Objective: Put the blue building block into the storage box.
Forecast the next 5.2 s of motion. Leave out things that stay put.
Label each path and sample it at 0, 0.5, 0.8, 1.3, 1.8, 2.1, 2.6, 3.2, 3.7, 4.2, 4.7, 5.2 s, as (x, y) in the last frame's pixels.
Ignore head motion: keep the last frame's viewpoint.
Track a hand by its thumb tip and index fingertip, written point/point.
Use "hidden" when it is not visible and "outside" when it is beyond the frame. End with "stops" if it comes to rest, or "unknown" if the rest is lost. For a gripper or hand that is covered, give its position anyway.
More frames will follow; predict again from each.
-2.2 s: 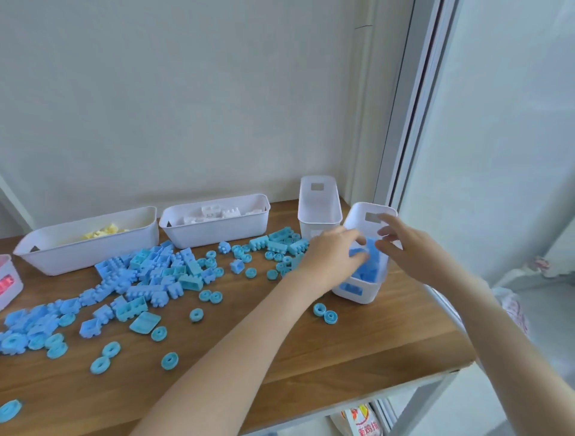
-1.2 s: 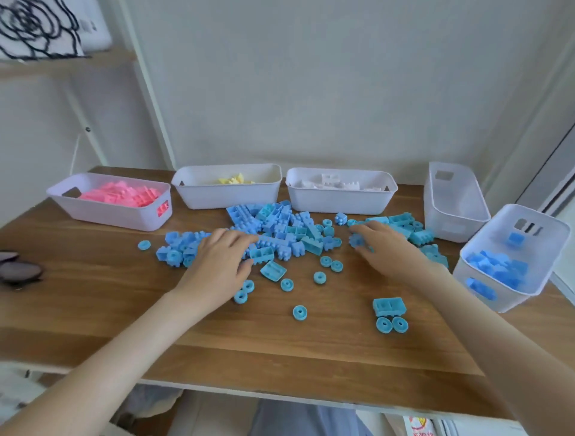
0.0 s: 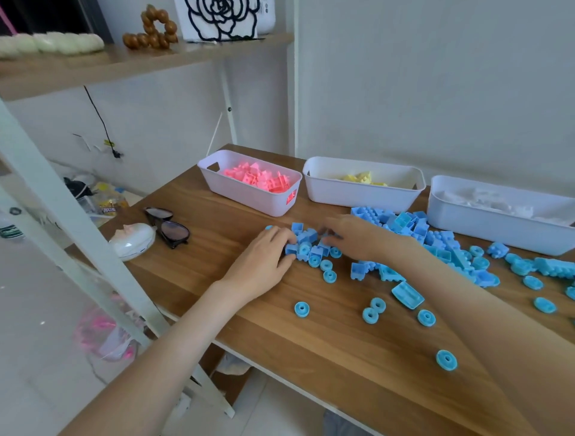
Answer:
small blue square block: (329, 233) (354, 226) (518, 244) outside hidden hidden hidden hidden hidden hidden hidden hidden
blue building block: (290, 248) (297, 234) (469, 250) outside hidden hidden hidden hidden hidden hidden hidden hidden
small blue cube block: hidden hidden hidden hidden hidden hidden (438, 295) (417, 283) (412, 274) (403, 270) outside outside
blue studded block: hidden hidden hidden hidden hidden hidden (472, 253) (441, 278) (422, 252) (415, 255) outside hidden
left hand: (295, 251)/(297, 241) (300, 233)/(301, 225) (476, 245)/(471, 242) outside outside (467, 279)/(456, 266) (439, 298)/(449, 275) (411, 279)/(424, 265) (425, 277)/(408, 262) (418, 269)/(403, 263) outside outside
right hand: (322, 235)/(316, 231) (359, 214)/(345, 215) (537, 231)/(527, 245) outside outside (508, 286)/(496, 261) (463, 254)/(455, 244) (432, 280)/(430, 271) (420, 248)/(418, 261) (416, 254)/(426, 269) outside outside

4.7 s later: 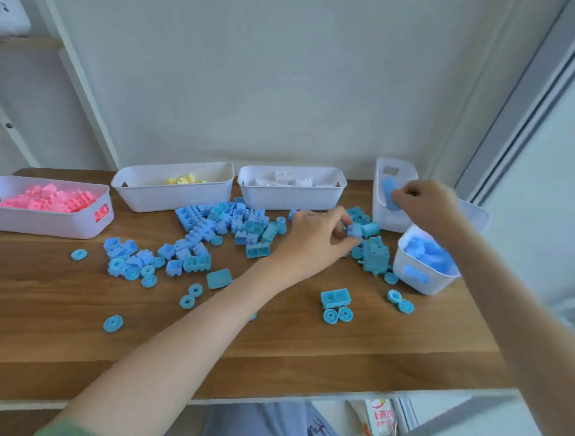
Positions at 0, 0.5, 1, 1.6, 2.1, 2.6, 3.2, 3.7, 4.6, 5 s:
small blue cube block: (354, 231) (433, 234) hidden hidden hidden hidden hidden hidden hidden hidden
small blue knobbed block: (293, 215) (293, 215) (293, 215) (293, 215) (290, 216) (294, 227) (270, 233) (248, 238) (222, 248) (278, 216)
teal eight-stud brick: (258, 251) (258, 251) (258, 251) (258, 251) (258, 251) (254, 257) (178, 248) (163, 256) (160, 249) (236, 219)
left hand: (360, 233)/(349, 222) (440, 239)/(434, 200) (395, 219)/(390, 205) (227, 232)/(240, 225) (237, 248)/(244, 232) (260, 256)/(254, 242) (173, 250)/(197, 224) (171, 260)/(182, 245) (168, 246)/(173, 231) (248, 219)/(254, 207)
right hand: (398, 192)/(399, 206) (437, 210)/(434, 204) (396, 200)/(394, 188) (295, 216)/(288, 203) (293, 218)/(286, 204) (287, 230)/(284, 226) (240, 231)/(244, 224) (232, 242)/(237, 238) (215, 254)/(208, 235) (272, 220)/(272, 208)

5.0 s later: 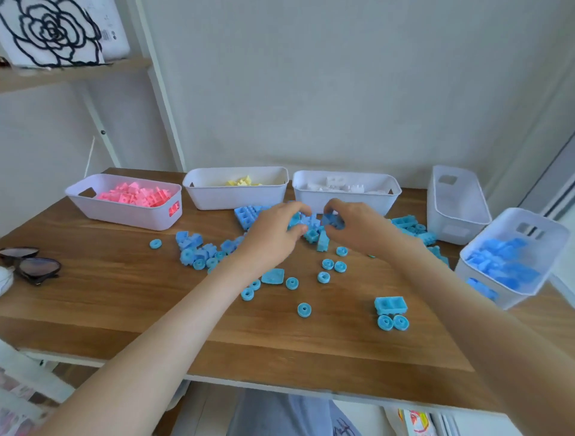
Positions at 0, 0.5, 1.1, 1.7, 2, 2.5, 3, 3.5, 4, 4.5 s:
small blue knobbed block: (332, 220) (509, 208) hidden hidden hidden hidden hidden hidden hidden hidden
teal eight-stud brick: (295, 220) (487, 241) (498, 250) (508, 259) stops
bunch of small blue blocks: hidden hidden hidden hidden (186, 242) (181, 241) (177, 247) (182, 251) (185, 257) hidden
handful of blue blocks: hidden hidden hidden hidden hidden (235, 243) (235, 241) (253, 238) (269, 235) (273, 246)
left hand: (306, 221)/(312, 210) (494, 239)/(495, 226) (503, 235)/(503, 229) (270, 231)/(272, 238) (187, 240)/(189, 231) (192, 245)/(195, 234) (192, 245)/(192, 235) (197, 242)/(188, 258) (187, 241)/(178, 259) (176, 236)/(177, 241)
right hand: (327, 223)/(327, 212) (497, 211)/(510, 199) (507, 220)/(506, 210) (338, 241)/(325, 216) (264, 241)/(242, 216) (224, 245)/(223, 221) (229, 241)/(214, 218) (250, 241)/(238, 226) (260, 236)/(258, 219) (279, 240)/(264, 243)

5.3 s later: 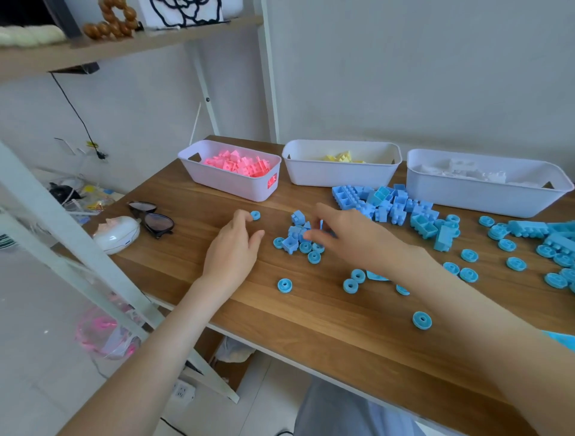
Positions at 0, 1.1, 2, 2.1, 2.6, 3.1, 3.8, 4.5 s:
teal eight-stud brick: outside outside outside outside outside (526, 290) stops
handful of blue blocks: (322, 225) (532, 225) outside outside hidden hidden hidden hidden
blue four-stud block: hidden hidden hidden hidden hidden hidden (324, 230) (276, 221)
left hand: (259, 226)/(251, 213) (402, 217)/(401, 223) outside outside (574, 243)/(558, 233) (391, 216)/(373, 193) (336, 229)/(333, 223) (289, 213)/(284, 214)
right hand: (301, 231)/(314, 228) (522, 230)/(524, 219) outside outside outside (459, 228)/(447, 209) (378, 225)/(378, 209) (349, 223)/(330, 219)

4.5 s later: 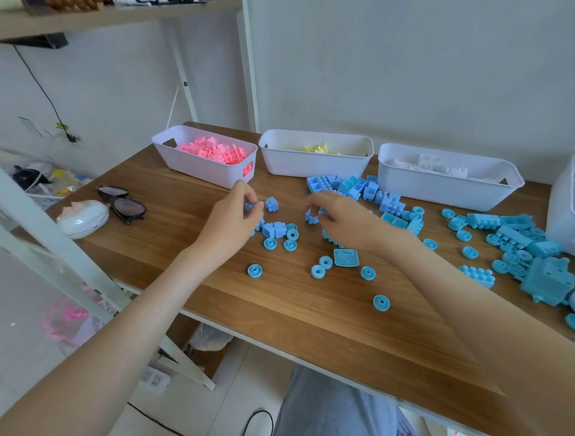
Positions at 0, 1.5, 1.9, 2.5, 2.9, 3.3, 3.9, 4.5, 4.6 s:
blue four-stud block: (249, 208) outside outside hidden hidden hidden hidden hidden hidden
small blue brick: hidden hidden hidden hidden (384, 201) (394, 209) (417, 202) (442, 194) (489, 193)
long blue brick: hidden hidden hidden (332, 202) (332, 202) (329, 204) (343, 202) (381, 198) (424, 204)
left hand: (261, 201)/(256, 201) outside outside (410, 222)/(419, 222) (317, 208)/(323, 184) (325, 208)/(331, 184) (330, 191)/(325, 194) (379, 192)/(365, 188) (422, 196)/(403, 191)
right hand: (320, 212)/(302, 208) outside outside (438, 188)/(415, 183) (387, 203)/(374, 186) (401, 215)/(393, 200) (439, 187)/(421, 182) (447, 193)/(438, 187) (492, 190)/(483, 184)

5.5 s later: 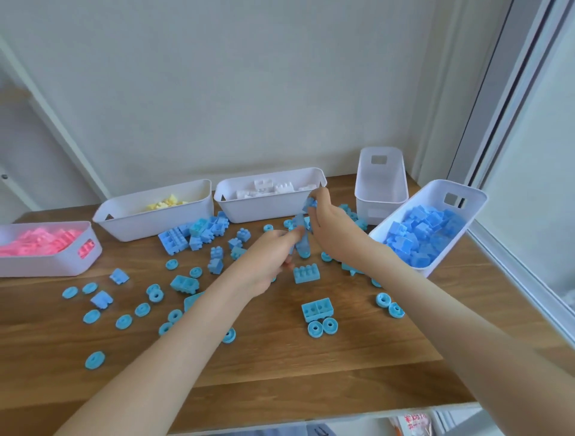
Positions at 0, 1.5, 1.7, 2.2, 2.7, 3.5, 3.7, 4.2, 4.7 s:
long blue brick: (301, 232) (424, 225) (424, 225) hidden hidden hidden hidden hidden hidden
small blue square block: (102, 299) (102, 299) (102, 299) (102, 299) (108, 296) (138, 283) (140, 278) (212, 250) (398, 219)
small blue square block: (119, 276) (119, 276) (119, 276) (119, 276) (115, 276) (185, 245) (204, 237) (252, 216) (438, 186)
left hand: (304, 225)/(305, 242) (290, 234)/(276, 222) (205, 245)/(199, 234) (82, 303)/(88, 279) (117, 290)/(106, 288) (150, 273)/(140, 271) (149, 268)/(144, 269) (223, 236)/(223, 235) (419, 210)/(407, 207)
right hand: (324, 229)/(333, 248) (286, 230)/(277, 212) (227, 259)/(217, 242) (113, 263)/(104, 261) (116, 274)/(88, 263) (163, 241)/(168, 225) (161, 248)/(158, 232) (233, 220)/(229, 216) (422, 177)/(413, 171)

